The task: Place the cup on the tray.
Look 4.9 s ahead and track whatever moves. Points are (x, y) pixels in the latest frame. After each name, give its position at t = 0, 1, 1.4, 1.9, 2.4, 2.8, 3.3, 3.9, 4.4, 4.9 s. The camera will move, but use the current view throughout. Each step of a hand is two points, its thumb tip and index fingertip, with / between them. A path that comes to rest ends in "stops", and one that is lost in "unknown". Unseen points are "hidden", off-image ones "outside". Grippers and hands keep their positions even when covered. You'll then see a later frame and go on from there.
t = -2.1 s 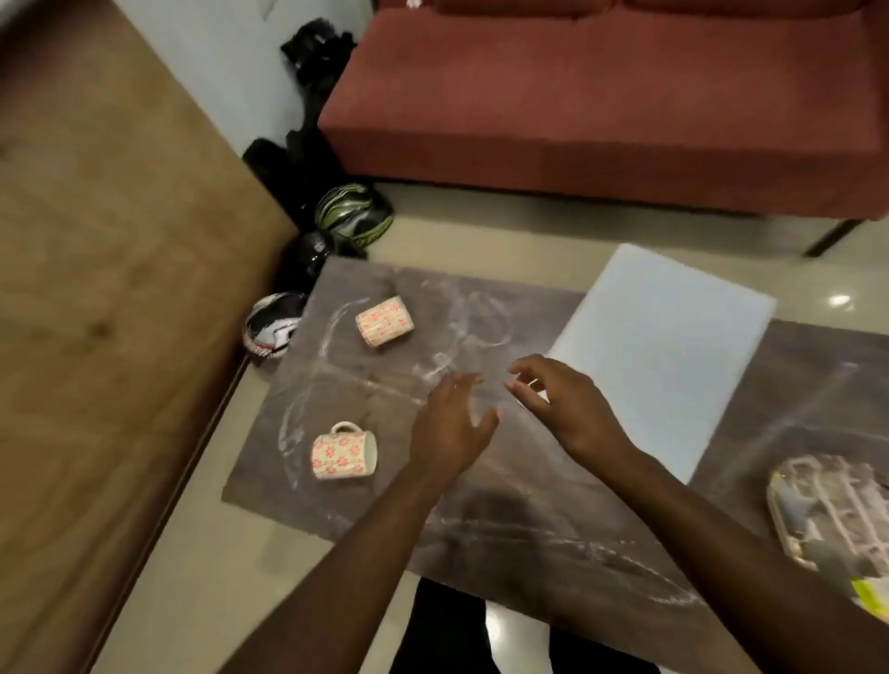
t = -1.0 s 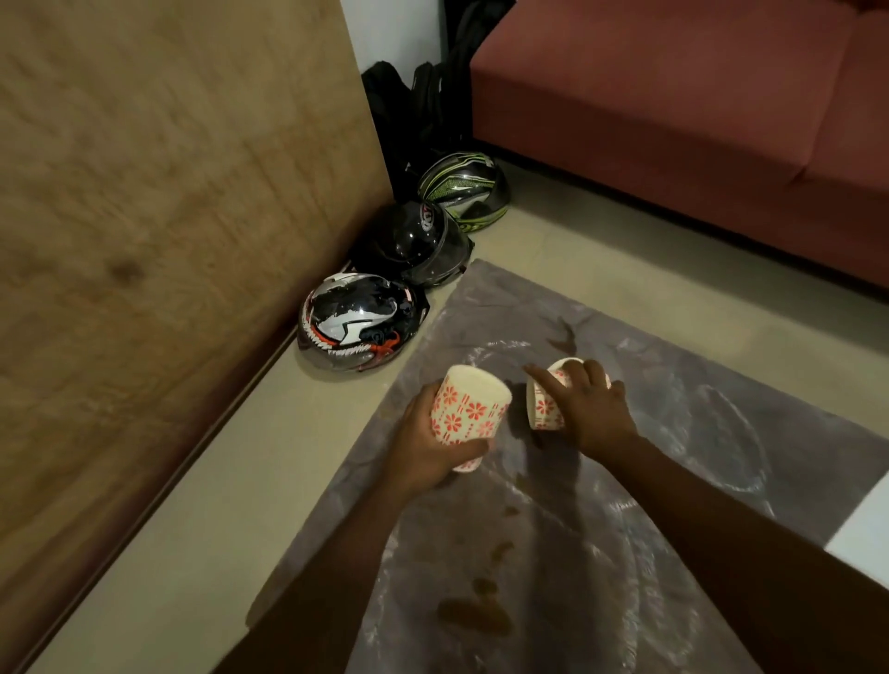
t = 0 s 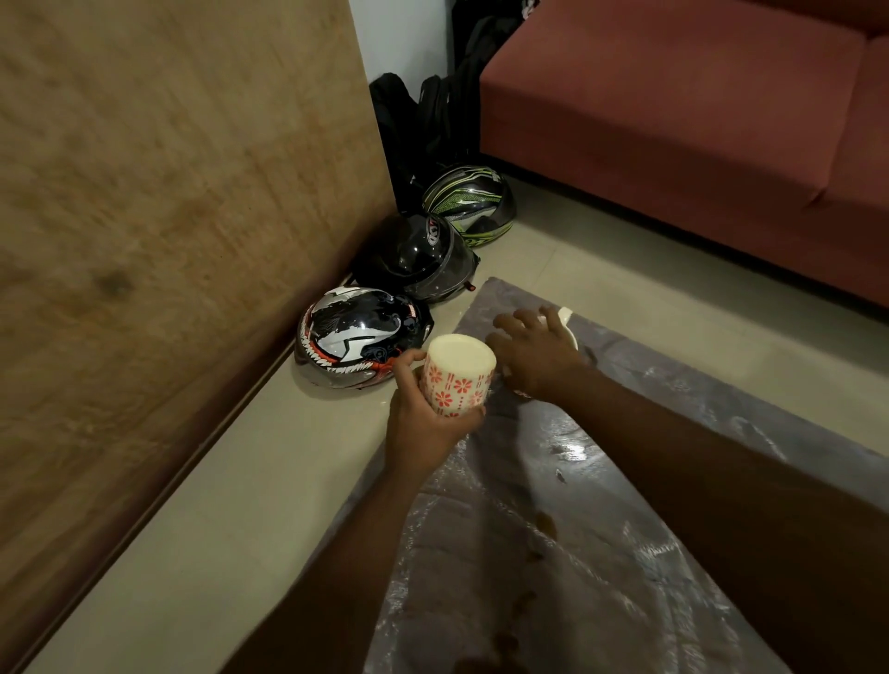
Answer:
white mug with red flowers: (457, 375) (486, 398) (500, 404) (500, 404) (500, 404) (500, 404) (500, 404) (500, 404) (500, 404) (502, 427)
white mug with red flowers: (550, 347) (501, 346) (534, 338) (534, 338) (534, 338) (534, 338) (534, 338) (534, 338) (534, 338) (561, 381)
printed serving tray: outside outside outside outside outside outside (570, 588) (513, 567) (535, 594) (535, 594)
left hand: (482, 410)/(427, 356) (543, 418)/(510, 356) outside/(887, 460) outside outside outside (442, 569)/(443, 565) (376, 520)/(360, 520) (555, 428)/(515, 349) (530, 466)/(504, 392)
right hand: (496, 365)/(486, 329) (553, 404)/(550, 350) outside outside outside outside (526, 624)/(521, 560) (453, 567)/(450, 513) (557, 383)/(534, 308) (549, 433)/(556, 355)

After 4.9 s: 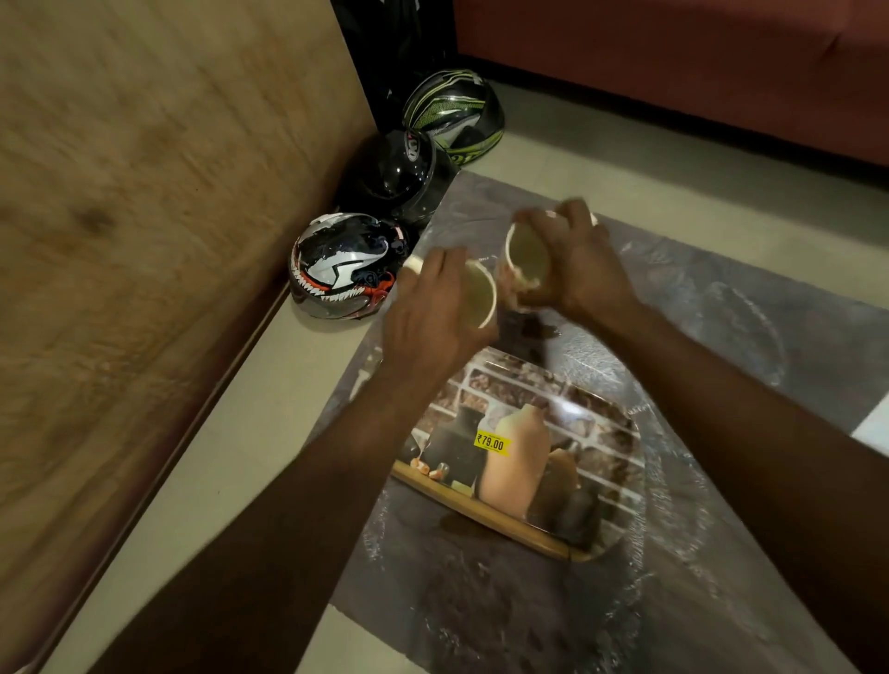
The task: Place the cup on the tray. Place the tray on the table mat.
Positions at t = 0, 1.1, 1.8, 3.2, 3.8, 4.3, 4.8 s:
white mug with red flowers: (469, 297) (474, 331) stops
white mug with red flowers: (536, 258) hidden (496, 260) stops
printed serving tray: (503, 450) (505, 446) (480, 387) (486, 335) stops
white floral table mat: (875, 428) (875, 428) (875, 428) (875, 428) outside outside outside
left hand: (496, 329)/(467, 259) (458, 340)/(456, 312) (400, 333)/(403, 334) outside outside/(839, 435) outside outside
right hand: (515, 297)/(518, 216) (502, 388)/(530, 307) (440, 364)/(414, 313) outside outside outside outside

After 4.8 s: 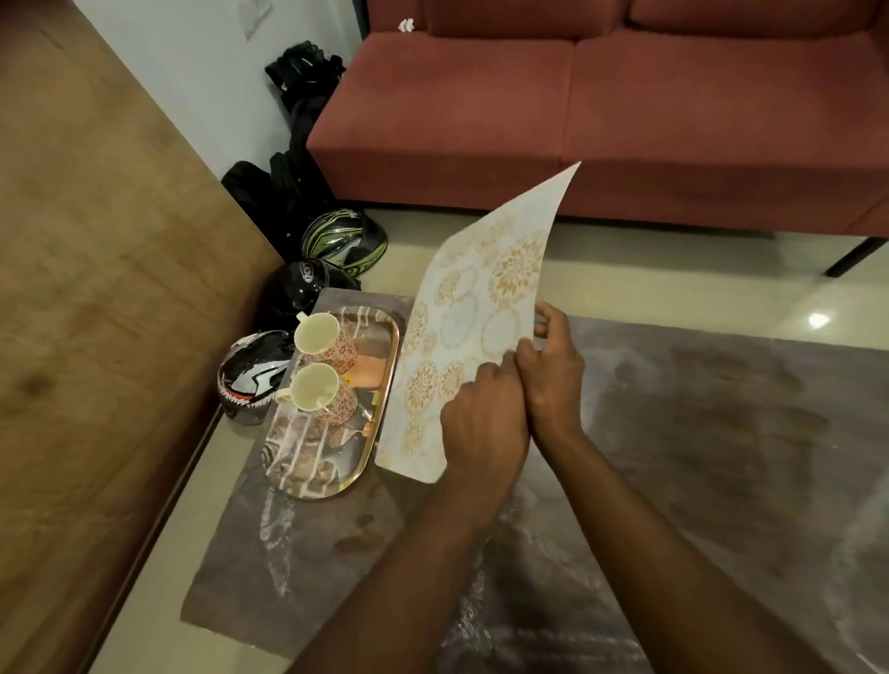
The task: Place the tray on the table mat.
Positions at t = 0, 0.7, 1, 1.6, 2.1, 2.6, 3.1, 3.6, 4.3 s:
printed serving tray: (335, 403) (343, 409) (323, 404) (334, 408) (346, 424) (366, 426) (339, 421) (326, 417) (331, 409)
white floral table mat: (465, 327) (476, 449) (446, 438) (444, 440) (457, 437) (395, 458) (361, 437) (345, 425) (349, 412)
left hand: (512, 381)/(511, 350) (397, 442)/(389, 420) (368, 444)/(360, 432) (368, 446)/(367, 441) (389, 454)/(385, 454) (410, 468)/(405, 463) (384, 459)/(380, 455) (374, 469)/(371, 456) (487, 432)/(482, 395)
right hand: (528, 338)/(534, 303) (547, 481)/(556, 461) (523, 469)/(532, 453) (525, 466)/(534, 449) (535, 464)/(541, 441) (470, 492)/(479, 472) (437, 455)/(443, 427) (421, 444)/(425, 417) (514, 449)/(534, 417)

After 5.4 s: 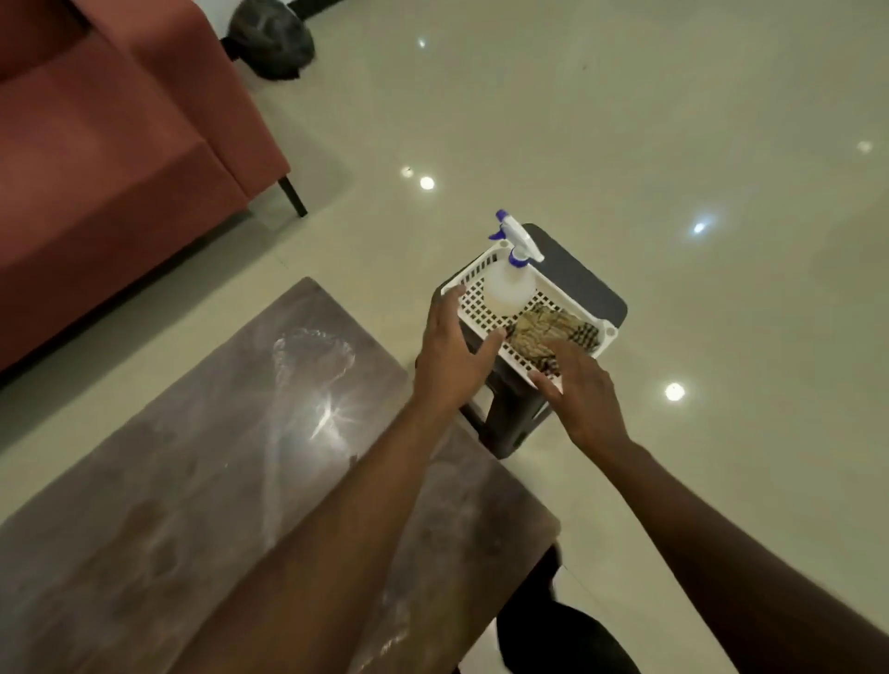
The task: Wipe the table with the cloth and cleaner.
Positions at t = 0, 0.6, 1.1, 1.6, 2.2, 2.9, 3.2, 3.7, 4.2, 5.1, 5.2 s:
white spray bottle with blue trigger: (510, 272) (510, 272) (499, 273) (315, 431) (259, 451) (247, 421) (243, 416) (252, 452) (260, 487) (346, 549) (364, 555)
checkered cloth: (550, 336) (554, 324) (556, 300) (378, 360) (336, 381) (314, 298) (313, 297) (272, 318) (347, 372) (452, 446) (447, 496)
left hand: (500, 335)/(465, 290) (544, 257)/(488, 225) (514, 255)/(476, 232) (315, 367)/(308, 377) (266, 401)/(266, 405) (257, 350)/(273, 361) (252, 360)/(271, 356) (260, 398)/(279, 393) (266, 420)/(284, 418) (373, 478)/(373, 485) (390, 487)/(388, 497)
right hand: (534, 374)/(549, 346) (515, 345)/(529, 295) (549, 313)/(545, 281) (379, 382)/(370, 332) (306, 396)/(322, 355) (283, 319)/(282, 294) (289, 305)/(293, 278) (264, 352)/(252, 326) (331, 398)/(319, 368) (424, 474)/(425, 433) (432, 526)/(418, 485)

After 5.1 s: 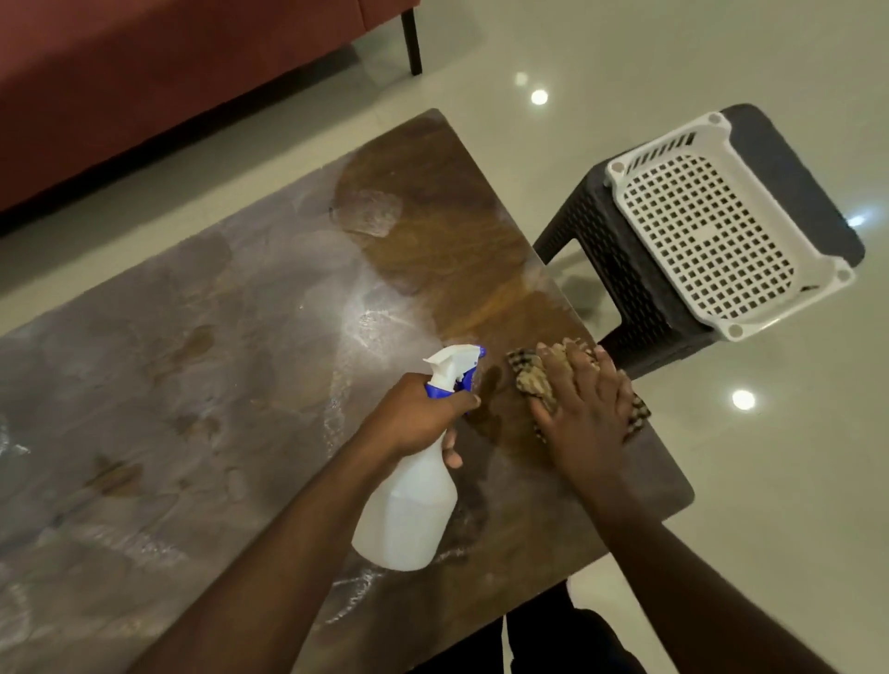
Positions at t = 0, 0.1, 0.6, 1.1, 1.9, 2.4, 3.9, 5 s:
white spray bottle with blue trigger: (415, 472) (437, 486) (461, 584) (362, 651) (231, 566) (245, 446) (203, 314) (171, 444)
checkered cloth: (574, 389) (552, 447) (648, 478) (566, 454) (435, 399) (375, 341) (339, 207) (276, 325)
left hand: (473, 399)/(468, 408) (489, 416)/(483, 427) (507, 509)/(499, 516) (399, 551)/(406, 557) (267, 481)/(271, 496) (275, 380)/(281, 397) (228, 250)/(240, 266) (179, 374)/(200, 379)
right hand: (526, 414)/(539, 363) (520, 477)/(516, 424) (604, 492)/(613, 443) (529, 461)/(544, 415) (406, 400)/(428, 360) (345, 381)/(344, 336) (309, 217)/(317, 187) (247, 342)/(251, 304)

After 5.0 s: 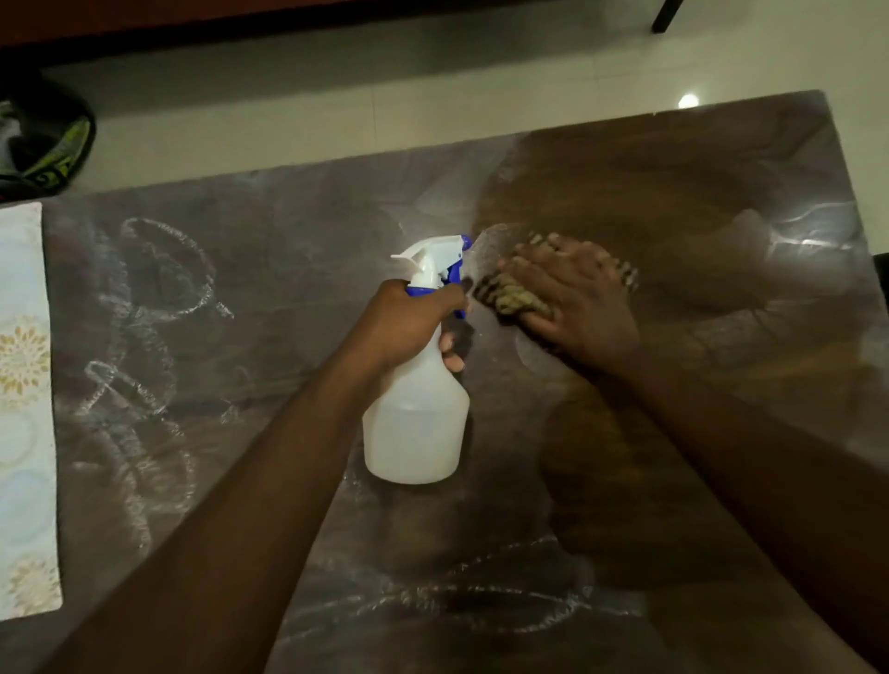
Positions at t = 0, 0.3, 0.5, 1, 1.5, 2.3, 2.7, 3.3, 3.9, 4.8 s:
white spray bottle with blue trigger: (420, 378) (413, 435) (410, 485) (406, 587) (396, 672) outside outside (264, 470) (308, 360) (315, 313)
checkered cloth: (553, 281) (534, 379) (570, 356) (568, 488) (543, 614) (449, 626) (453, 600) (472, 431) (463, 275) (453, 204)
left hand: (462, 303)/(463, 314) (462, 364)/(462, 373) (458, 408)/(459, 423) (465, 499)/(466, 506) (472, 589)/(476, 588) (382, 640)/(378, 646) (386, 597)/(379, 606) (325, 391)/(315, 416) (370, 271)/(362, 299) (360, 228)/(359, 261)
right hand: (518, 289)/(523, 244) (495, 413)/(483, 364) (531, 369)/(540, 321) (517, 520)/(521, 463) (505, 635)/(502, 577) (418, 668)/(402, 614) (404, 635)/(417, 577) (443, 458)/(464, 413) (425, 287)/(450, 247) (428, 218)/(437, 179)

